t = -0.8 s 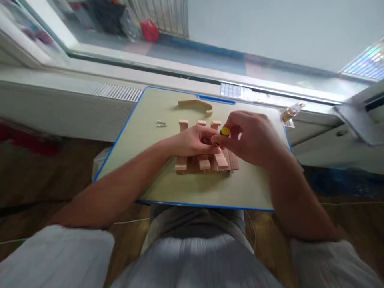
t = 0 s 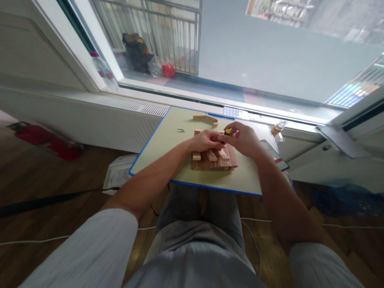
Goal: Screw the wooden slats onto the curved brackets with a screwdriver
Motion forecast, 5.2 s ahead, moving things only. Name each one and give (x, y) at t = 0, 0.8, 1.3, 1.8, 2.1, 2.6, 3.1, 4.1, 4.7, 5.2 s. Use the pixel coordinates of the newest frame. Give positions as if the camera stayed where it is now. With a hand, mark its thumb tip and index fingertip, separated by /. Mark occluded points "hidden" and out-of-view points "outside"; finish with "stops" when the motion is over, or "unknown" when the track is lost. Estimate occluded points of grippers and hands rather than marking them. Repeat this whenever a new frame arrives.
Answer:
yellow and black screwdriver: (227, 131) (229, 134) (237, 137) (223, 152) (219, 148) (248, 127) (236, 130) (233, 133) (245, 119) (245, 117)
single curved wooden bracket: (206, 118) (206, 118) (206, 118) (206, 118) (206, 118) (206, 118) (206, 118) (209, 114) (227, 111) (235, 130)
wooden slat and bracket assembly: (213, 156) (212, 149) (210, 139) stops
small metal screw: (181, 129) (181, 129) (181, 129) (180, 127) (186, 107) (228, 126) (207, 117) (189, 132) stops
left hand: (226, 149)/(226, 146) (223, 140)/(227, 136) (178, 123)/(179, 121) (178, 129)/(179, 128) (187, 108)/(185, 109) (226, 121)/(229, 123) (207, 113)/(209, 114) (200, 115)/(198, 111) (218, 105)/(216, 108) (233, 141)/(223, 139)
right hand: (220, 136)/(226, 134) (220, 136)/(223, 137) (232, 132)/(233, 139) (218, 157)/(218, 146) (214, 151)/(213, 143) (240, 127)/(242, 125) (230, 132)/(230, 128) (231, 138)/(228, 137) (233, 128)/(240, 119) (240, 118)/(241, 117)

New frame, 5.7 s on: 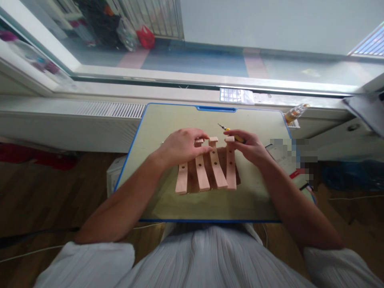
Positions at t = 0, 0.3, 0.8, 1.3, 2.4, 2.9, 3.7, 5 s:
yellow and black screwdriver: (232, 134) (231, 138) (231, 141) (232, 142) (241, 140) (259, 134) (255, 140) (245, 151)
single curved wooden bracket: (231, 164) (230, 165) (231, 167) (229, 167) (230, 170) (231, 170) (231, 170) (232, 172)
small metal screw: (165, 143) (165, 143) (165, 143) (165, 143) (168, 143) (174, 129) (237, 143) (232, 158)
left hand: (211, 148)/(208, 141) (208, 146)/(210, 143) (208, 147)/(210, 143) (207, 147)/(209, 142) (166, 146)/(166, 144) (175, 135)/(172, 134) (238, 146)/(235, 139) (231, 158)/(234, 157)
right hand: (226, 143)/(223, 136) (224, 145)/(222, 140) (225, 150)/(223, 142) (225, 150)/(225, 142) (232, 151)/(231, 135) (245, 138)/(248, 126) (238, 147)/(243, 133) (232, 162)/(238, 144)

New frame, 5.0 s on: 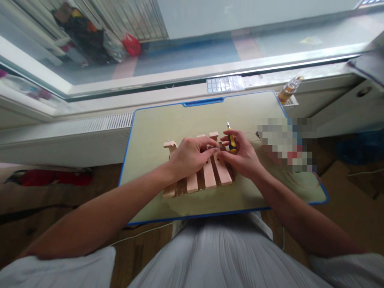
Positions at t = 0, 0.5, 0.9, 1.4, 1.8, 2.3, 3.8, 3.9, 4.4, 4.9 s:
yellow and black screwdriver: (232, 141) (232, 142) (232, 142) (231, 141) (231, 142) (228, 140) (226, 130) (225, 130) (218, 130) (214, 130)
left hand: (217, 150)/(220, 149) (216, 148)/(219, 146) (215, 148)/(220, 147) (214, 149)/(220, 146) (210, 152)/(215, 148) (209, 162)/(218, 152) stops
right hand: (219, 154)/(224, 135) (220, 153)/(224, 136) (221, 153)/(224, 137) (221, 153)/(223, 137) (220, 154)/(223, 137) (216, 154)/(222, 137) (218, 136)/(218, 135) (217, 136)/(218, 136) (212, 138)/(212, 140) (209, 141)/(209, 141)

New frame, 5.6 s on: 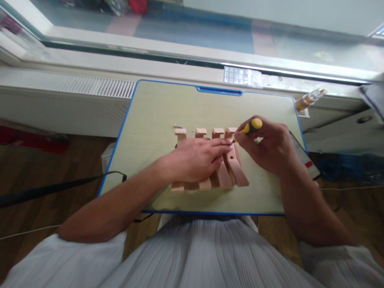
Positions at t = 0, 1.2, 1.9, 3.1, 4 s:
yellow and black screwdriver: (251, 126) (255, 128) (247, 134) (246, 132) (246, 128)
right hand: (238, 135)/(240, 139) (243, 138)/(241, 136) (259, 141)/(245, 138) (250, 139)/(240, 132) (241, 131)/(243, 130)

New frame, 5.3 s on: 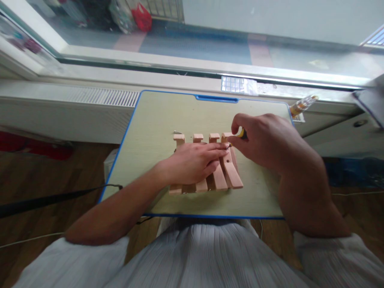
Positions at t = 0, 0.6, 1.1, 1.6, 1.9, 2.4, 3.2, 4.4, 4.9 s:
yellow and black screwdriver: (241, 134) (243, 136) (240, 141) (241, 134) (238, 138) (236, 141) (238, 138) stops
right hand: (235, 137)/(236, 133) (235, 137)/(235, 132) (246, 144)/(234, 139) (234, 134)/(235, 133) (236, 140)/(234, 132) (242, 145)/(229, 141) (240, 141)/(232, 137) (248, 143)/(237, 140) (243, 142)/(238, 140)

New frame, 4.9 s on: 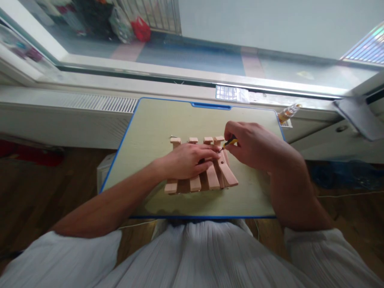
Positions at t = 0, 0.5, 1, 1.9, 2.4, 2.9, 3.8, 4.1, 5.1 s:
yellow and black screwdriver: (230, 142) (229, 142) (234, 135) (231, 135) (230, 136) (226, 141) stops
right hand: (233, 145)/(228, 142) (234, 145)/(226, 143) (224, 139)/(236, 137) (222, 139)/(227, 136) (226, 137)/(225, 134) (231, 144)/(224, 142) (231, 145)/(221, 141) (228, 142)/(223, 137) (230, 142)/(224, 140)

